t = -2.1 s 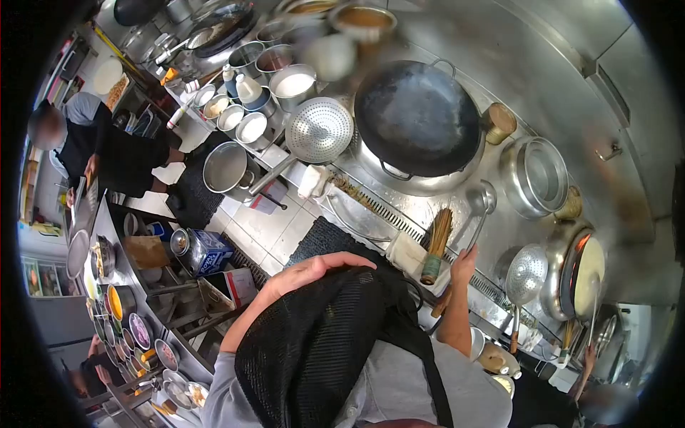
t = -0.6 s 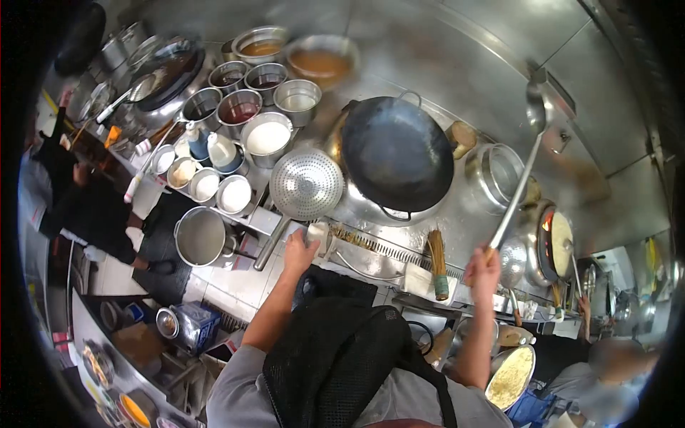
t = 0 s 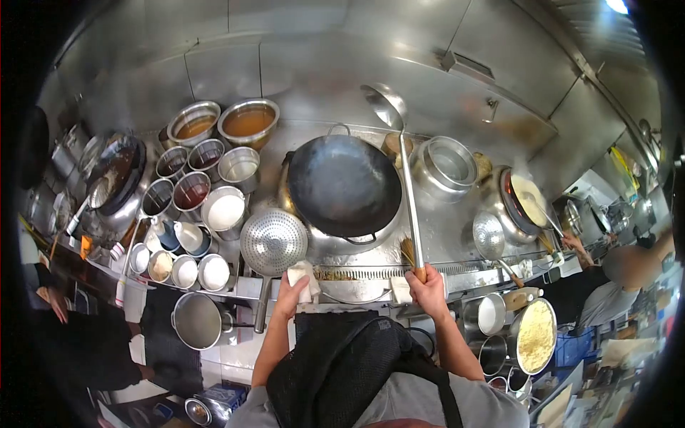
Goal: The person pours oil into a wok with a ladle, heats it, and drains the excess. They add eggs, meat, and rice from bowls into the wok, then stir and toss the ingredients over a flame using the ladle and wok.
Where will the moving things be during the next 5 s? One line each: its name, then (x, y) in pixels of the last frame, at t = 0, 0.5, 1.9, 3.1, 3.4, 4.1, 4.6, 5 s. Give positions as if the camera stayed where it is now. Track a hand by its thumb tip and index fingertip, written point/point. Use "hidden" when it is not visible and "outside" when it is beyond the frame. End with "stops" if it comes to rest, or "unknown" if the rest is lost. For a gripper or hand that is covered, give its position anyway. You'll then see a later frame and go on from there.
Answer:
long steel ladle with wooden grip: (406, 166) (410, 176) (303, 217) (292, 210) (300, 220) (323, 226) (330, 232) (318, 236)
folded white cloth: (303, 280) (313, 270) (338, 244) (281, 276) (294, 270) (318, 263) (309, 269) (295, 268)
left hand: (306, 277)/(300, 269) (295, 266)/(307, 252) (366, 231)/(359, 231) (285, 265)/(287, 264) (301, 260)/(299, 260) (320, 248)/(324, 259) (302, 259)/(308, 260) (275, 261)/(301, 252)
right hand: (408, 273)/(414, 277) (421, 291)/(426, 291) (390, 305)/(388, 296) (350, 293)/(361, 293) (358, 301)/(369, 299) (377, 304)/(389, 304) (378, 305)/(388, 304) (367, 302)/(379, 301)

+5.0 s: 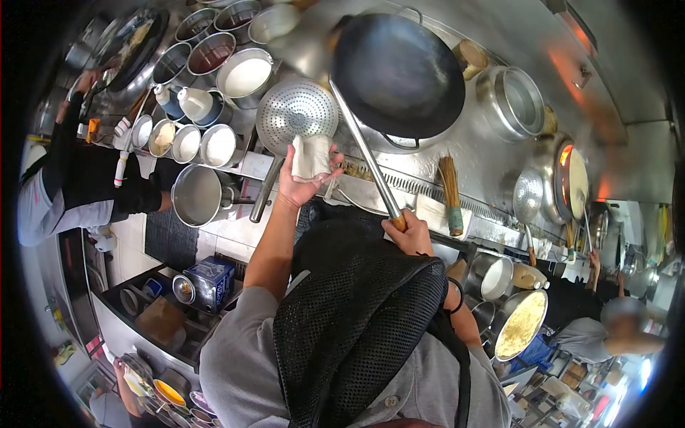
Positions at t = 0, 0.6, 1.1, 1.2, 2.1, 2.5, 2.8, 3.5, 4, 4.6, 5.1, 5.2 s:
long steel ladle with wooden grip: (352, 124) (342, 115) (343, 114) (345, 115) outside outside outside (421, 26) (458, 118) (447, 124) (330, 33) (302, 13)
folded white cloth: (311, 157) (306, 164) (321, 162) (327, 158) (397, 146) (395, 144) (393, 142) (401, 144) (362, 191) (258, 274) (232, 282) (228, 281)
left hand: (289, 143)/(325, 138) (287, 148)/(308, 147) (307, 146)/(329, 150) (313, 143)/(334, 147) (405, 138)/(400, 143) (403, 138)/(395, 142) (401, 138)/(399, 139) (407, 138)/(411, 142) (362, 180)/(370, 178) (264, 268)/(256, 266) (236, 276)/(238, 276) (230, 275)/(233, 273)
right hand: (385, 223)/(398, 225) (373, 212)/(387, 213) (367, 213)/(379, 214) (364, 214)/(376, 217) (305, 22)/(310, 28) (297, 0)/(300, 3) outside (460, 45)/(447, 54) (472, 149)/(472, 156) (462, 196)/(471, 179) (336, 68)/(336, 74) (306, 39)/(306, 45)

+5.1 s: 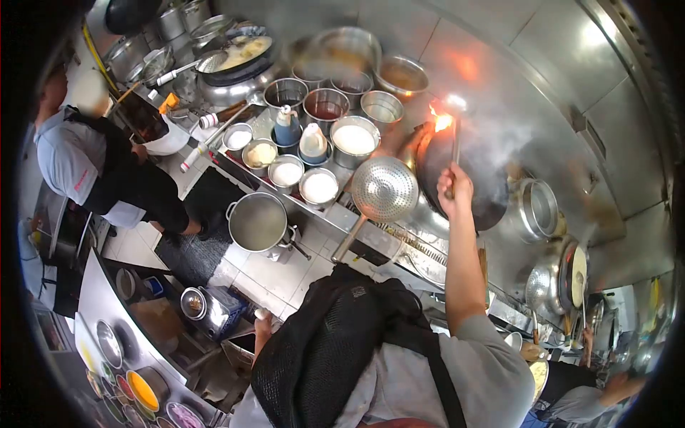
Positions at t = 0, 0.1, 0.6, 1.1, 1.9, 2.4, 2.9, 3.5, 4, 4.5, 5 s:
long steel ladle with wooden grip: (456, 139) (440, 116) (398, 84) (396, 70) (490, 146) (502, 212) (509, 226) (497, 214) (493, 224) (513, 236) (520, 233)
folded white cloth: (262, 315) (261, 312) hidden hidden (268, 315) (324, 312) (354, 308) (360, 298) (398, 269) (428, 268) (444, 249)
left hand: (270, 310)/(270, 311) (267, 307)/(268, 307) (249, 296)/(251, 299) (244, 279)/(246, 283) (273, 293)/(273, 297) (324, 310)/(320, 308) (356, 305)/(345, 298) (354, 288)/(362, 286) (390, 259)/(398, 259) (420, 257)/(429, 256) (442, 239)/(441, 240)
right hand: (453, 164)/(451, 168) (437, 136)/(436, 140) (383, 90)/(383, 91) (393, 73)/(394, 74) (509, 159)/(508, 165) (500, 244)/(499, 244) (507, 277)/(508, 264) (492, 252)/(492, 241) (508, 245)/(505, 248) (519, 254)/(515, 255) (522, 255)/(519, 253)

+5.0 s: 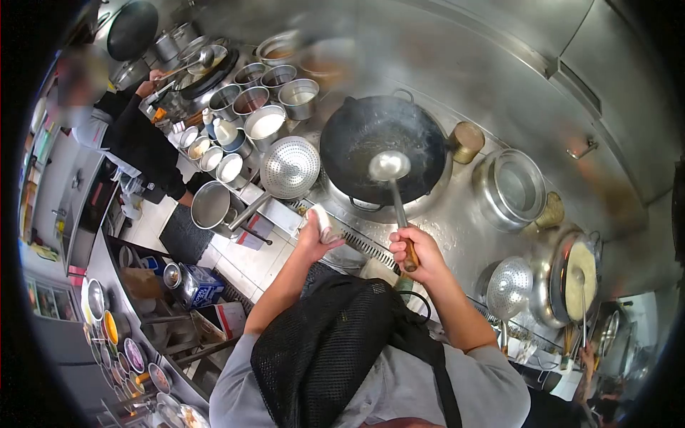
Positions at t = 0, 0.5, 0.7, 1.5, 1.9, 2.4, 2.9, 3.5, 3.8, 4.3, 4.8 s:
long steel ladle with wooden grip: (396, 197) (398, 190) (379, 185) (397, 185) (387, 172) (385, 172) (389, 168) (398, 172) (387, 189) (436, 201) (426, 163)
folded white cloth: (323, 223) (356, 203) (357, 203) (359, 206) (359, 206) (360, 207) (359, 206) (359, 206) (358, 207) (359, 208) (338, 200)
left hand: (311, 209)/(327, 214) (360, 194)/(358, 199) (361, 194)/(361, 197) (363, 196)/(362, 196) (363, 197)/(364, 197) (365, 198)/(367, 198) (366, 200)/(366, 200) (366, 199)/(365, 200) (364, 195)/(363, 197) (366, 201)/(366, 202) (345, 195)/(348, 193)
right hand: (401, 229)/(401, 227) (398, 226)/(399, 225) (402, 213)/(399, 218) (387, 219)/(391, 223) (399, 201)/(399, 205) (400, 199)/(401, 204) (398, 204)/(399, 206) (392, 206)/(394, 204) (396, 214)/(394, 218) (448, 276)/(455, 250) (411, 251)/(427, 222)

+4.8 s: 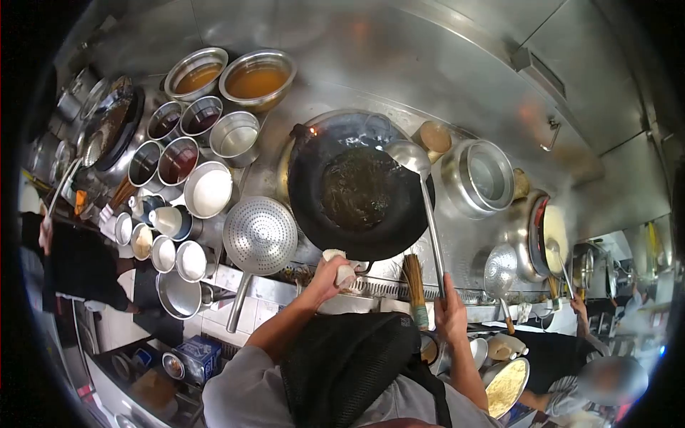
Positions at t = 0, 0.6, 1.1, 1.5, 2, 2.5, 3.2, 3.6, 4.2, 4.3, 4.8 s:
long steel ladle with wooden grip: (429, 209) (386, 120) (288, 68) (197, 38) (208, 10) outside outside outside (256, 96) (256, 99) (250, 92)
folded white cloth: (340, 269) (309, 246) (264, 209) (217, 154) (207, 110) (212, 107) (206, 93) (234, 128) (321, 255) (328, 261) (325, 263)
black two-handled wok: (361, 186) (340, 161) (280, 122) (215, 97) (208, 60) (223, 38) (235, 19) (255, 31) (353, 177) stops
left hand: (346, 262)/(347, 255) (316, 239)/(314, 234) (267, 197)/(266, 194) (218, 144)/(217, 143) (217, 106)/(201, 113) (225, 106)/(203, 105) (220, 97)/(196, 87) (239, 117)/(222, 106) (330, 252)/(333, 248) (334, 251)/(338, 251) (332, 253)/(337, 254)
right hand: (439, 303)/(449, 276) (410, 213)/(415, 177) (327, 110)/(320, 82) (227, 51)/(226, 47) (225, 33)/(226, 34) (256, 19)/(261, 11) (279, 19)/(289, 6) (300, 40)/(315, 8) (255, 127)/(271, 113) (254, 128)/(270, 115) (255, 115)/(259, 113)

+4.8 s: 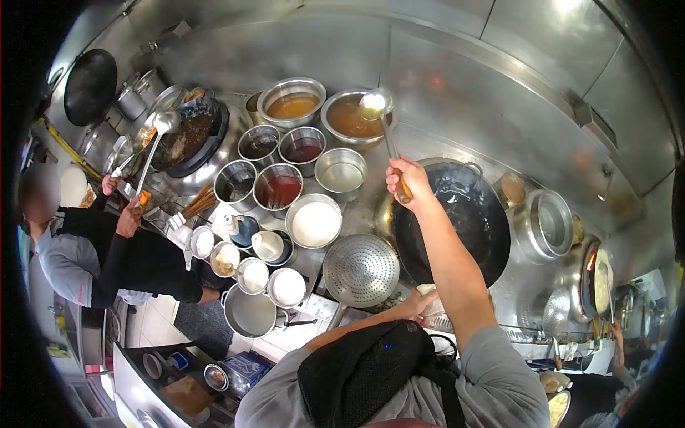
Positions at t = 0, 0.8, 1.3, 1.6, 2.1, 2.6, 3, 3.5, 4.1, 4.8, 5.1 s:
long steel ladle with wooden grip: (387, 138) (458, 183) (515, 259) (523, 277) (431, 182) (383, 150) (397, 142) (464, 185) (512, 308) (478, 275) (516, 285)
folded white cloth: (430, 300) (439, 302) (420, 326) (367, 336) (374, 322) stops
left hand: (440, 291)/(440, 292) (447, 294)/(448, 300) (430, 318)/(427, 319) (376, 337)/(362, 325) (376, 328)/(363, 314) (356, 330)/(350, 329) (368, 327)/(361, 326) (399, 345)/(394, 344) (448, 363)/(444, 360) (411, 382)/(406, 381) (408, 390)/(402, 389)
right hand: (392, 161)/(393, 160) (471, 218)/(468, 212) (520, 304)/(521, 283) (537, 327)/(542, 308) (438, 236)/(443, 216) (386, 177)/(390, 169) (400, 172)/(401, 165) (473, 226)/(466, 213) (524, 339)/(520, 328) (496, 315)/(496, 301) (521, 319)/(526, 301)

